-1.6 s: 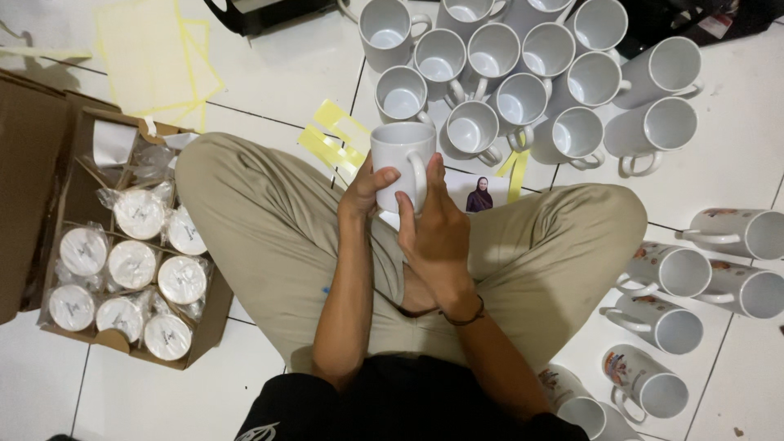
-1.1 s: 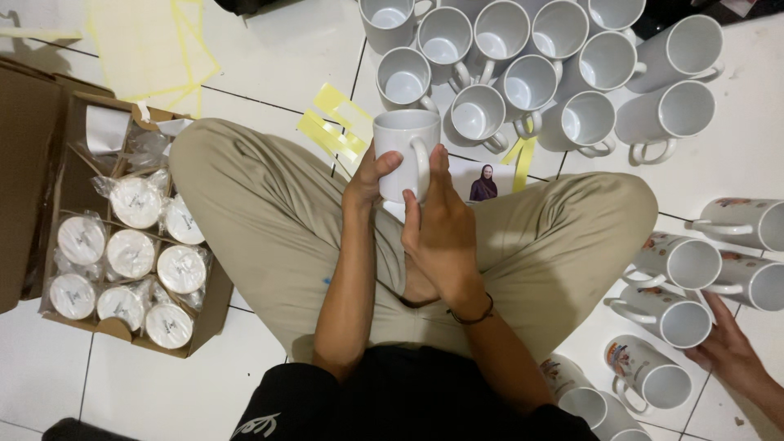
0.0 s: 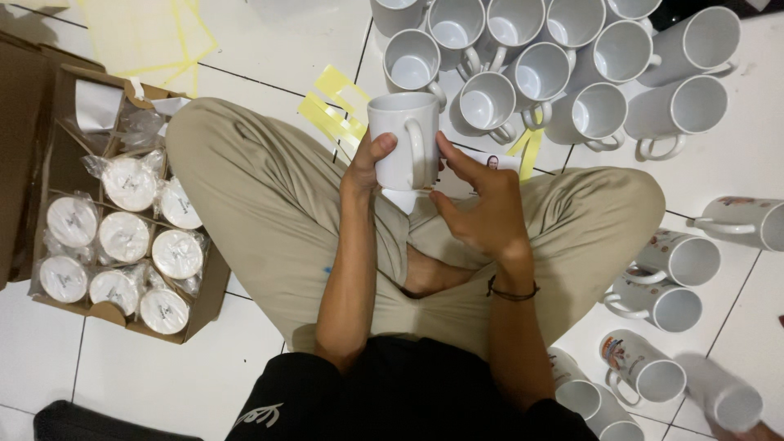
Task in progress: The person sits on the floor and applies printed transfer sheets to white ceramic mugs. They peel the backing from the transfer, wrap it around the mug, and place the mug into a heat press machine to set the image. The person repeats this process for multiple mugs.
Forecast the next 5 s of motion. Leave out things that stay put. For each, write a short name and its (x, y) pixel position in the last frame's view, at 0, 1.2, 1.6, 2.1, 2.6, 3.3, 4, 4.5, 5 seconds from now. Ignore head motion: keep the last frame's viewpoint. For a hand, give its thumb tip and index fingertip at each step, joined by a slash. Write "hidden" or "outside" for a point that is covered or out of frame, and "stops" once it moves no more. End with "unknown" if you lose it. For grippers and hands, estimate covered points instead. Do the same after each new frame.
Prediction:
white mug wrapped in transfer paper: (403, 140) (412, 142) (416, 141) (415, 139) (411, 140) (414, 133) (411, 127) (410, 117) (174, 49)
left hand: (406, 151)/(410, 116) (411, 151)/(422, 119) (425, 156)/(422, 116) (427, 155)/(422, 114) (425, 159)/(424, 118) (438, 155)/(423, 113) (432, 148)/(414, 122) (437, 164)/(418, 128) (232, 74)/(177, 46)
right hand: (438, 205)/(443, 144) (412, 182)/(448, 138) (418, 180)/(453, 140) (419, 177)/(452, 134) (419, 182)/(449, 138) (403, 186)/(455, 132) (421, 165)/(447, 124) (424, 167)/(449, 126) (366, 159)/(344, 152)

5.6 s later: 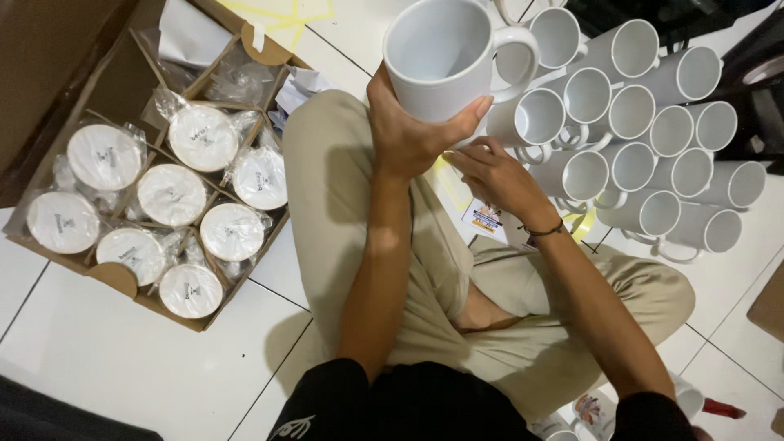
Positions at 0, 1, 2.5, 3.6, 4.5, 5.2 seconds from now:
white mug wrapped in transfer paper: (441, 61) (448, 61) (452, 85) (472, 87) (468, 96) (435, 79)
small strip of tape: hidden hidden (522, 132) (534, 119) hidden hidden
left hand: (484, 107)/(429, 60) (491, 107)/(437, 58) (496, 136)/(451, 79) (492, 130)/(448, 90) (490, 133)/(463, 86) (479, 133)/(401, 85)
right hand: (472, 179)/(448, 161) (469, 177)/(449, 162) (514, 150)/(564, 103) (498, 129)/(576, 76) (517, 98)/(550, 72) (478, 191)/(473, 161)

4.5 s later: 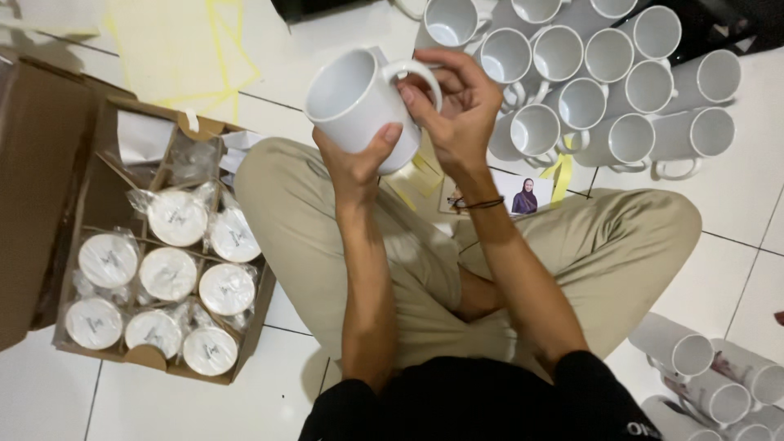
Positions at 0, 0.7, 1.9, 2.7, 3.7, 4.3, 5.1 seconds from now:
white mug wrapped in transfer paper: (361, 108) (348, 99) (354, 98) (356, 98) (359, 111) (314, 185) (314, 204)
small strip of tape: hidden hidden hidden hidden (454, 160) (383, 176) (389, 199)
left hand: (395, 131)/(362, 98) (405, 130)/(322, 114) (409, 127)/(326, 105) (414, 122)/(331, 100) (413, 152)/(368, 124) (333, 258)/(323, 141) (325, 290)/(326, 159)
right hand: (402, 93)/(419, 60) (440, 180)/(424, 155) (440, 174)/(430, 164) (446, 171)/(441, 167) (457, 175)/(476, 161) (389, 185)/(397, 123) (399, 191)/(399, 175)

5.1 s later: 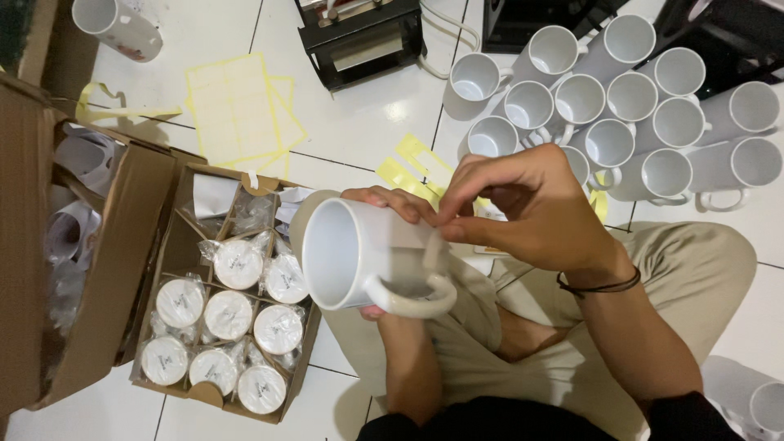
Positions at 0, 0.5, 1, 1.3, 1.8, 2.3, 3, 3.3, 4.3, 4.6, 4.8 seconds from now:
white mug wrapped in transfer paper: (368, 254) (370, 256) (373, 255) (373, 253) (410, 243) (585, 270) (595, 283) (603, 282) (596, 281) (588, 283) (588, 283)
left hand: (378, 329)/(377, 214) (386, 331)/(384, 215) (386, 318)/(387, 214) (383, 319)/(389, 214) (408, 269)/(423, 205) (617, 314)/(608, 236) (591, 328)/(617, 254) (585, 327)/(612, 256) (590, 330)/(607, 257) (584, 336)/(603, 264) (583, 337)/(601, 266)
right hand: (441, 241)/(441, 227) (418, 252)/(426, 238) (413, 222)/(423, 210) (416, 245)/(427, 217) (460, 270)/(464, 199) (631, 263)/(657, 288) (612, 278)/(619, 287) (620, 276)/(621, 292) (625, 279)/(628, 295) (617, 276)/(617, 297) (617, 275)/(615, 296)

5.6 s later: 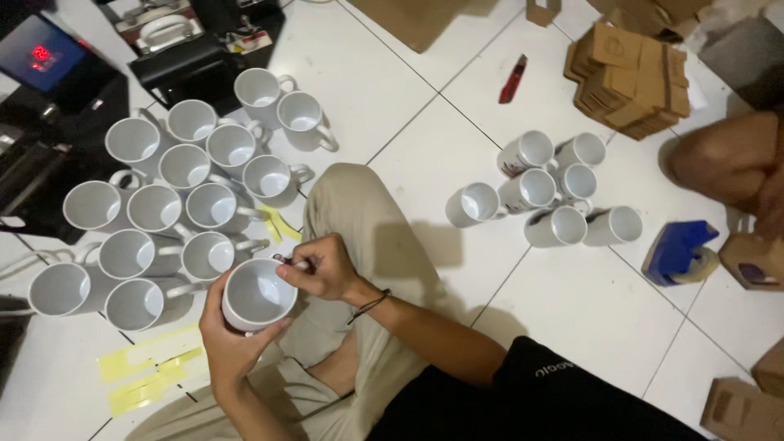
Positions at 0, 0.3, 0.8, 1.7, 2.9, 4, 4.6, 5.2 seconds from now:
white mug wrapped in transfer paper: (258, 295) (257, 293) (224, 316) (125, 358) outside stops
plain white mug: outside outside outside outside outside outside (199, 381) (191, 336)
left hand: (289, 324)/(240, 278) (291, 311)/(234, 271) (266, 307)/(198, 294) outside outside outside outside outside
right hand: (280, 274)/(317, 282) (276, 274)/(309, 287) (268, 290)/(293, 291) (209, 329)/(221, 335) outside outside (261, 327)/(235, 308) (243, 309)/(241, 294)

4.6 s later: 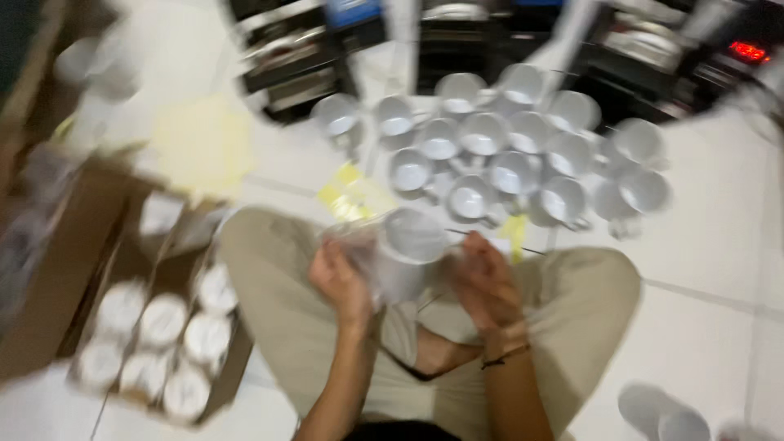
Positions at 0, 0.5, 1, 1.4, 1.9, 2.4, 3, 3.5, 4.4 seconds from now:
plain white mug: (408, 251) (446, 231) (438, 254) (429, 275) (479, 271) (608, 292) (588, 274) (578, 268) (494, 265)
clear plastic mug bag: (361, 251) (132, 274) hidden hidden hidden hidden hidden hidden hidden
left hand: (330, 249)/(350, 252) (120, 279)/(70, 291) (272, 225)/(262, 200) unknown
right hand: (471, 281)/(473, 249) (492, 266)/(495, 254) (476, 273)/(476, 274) (458, 274)/(473, 288) (498, 289)/(502, 311) (628, 300)/(609, 285) (630, 309)/(600, 305) (621, 303)/(589, 317) (522, 273)/(521, 311)

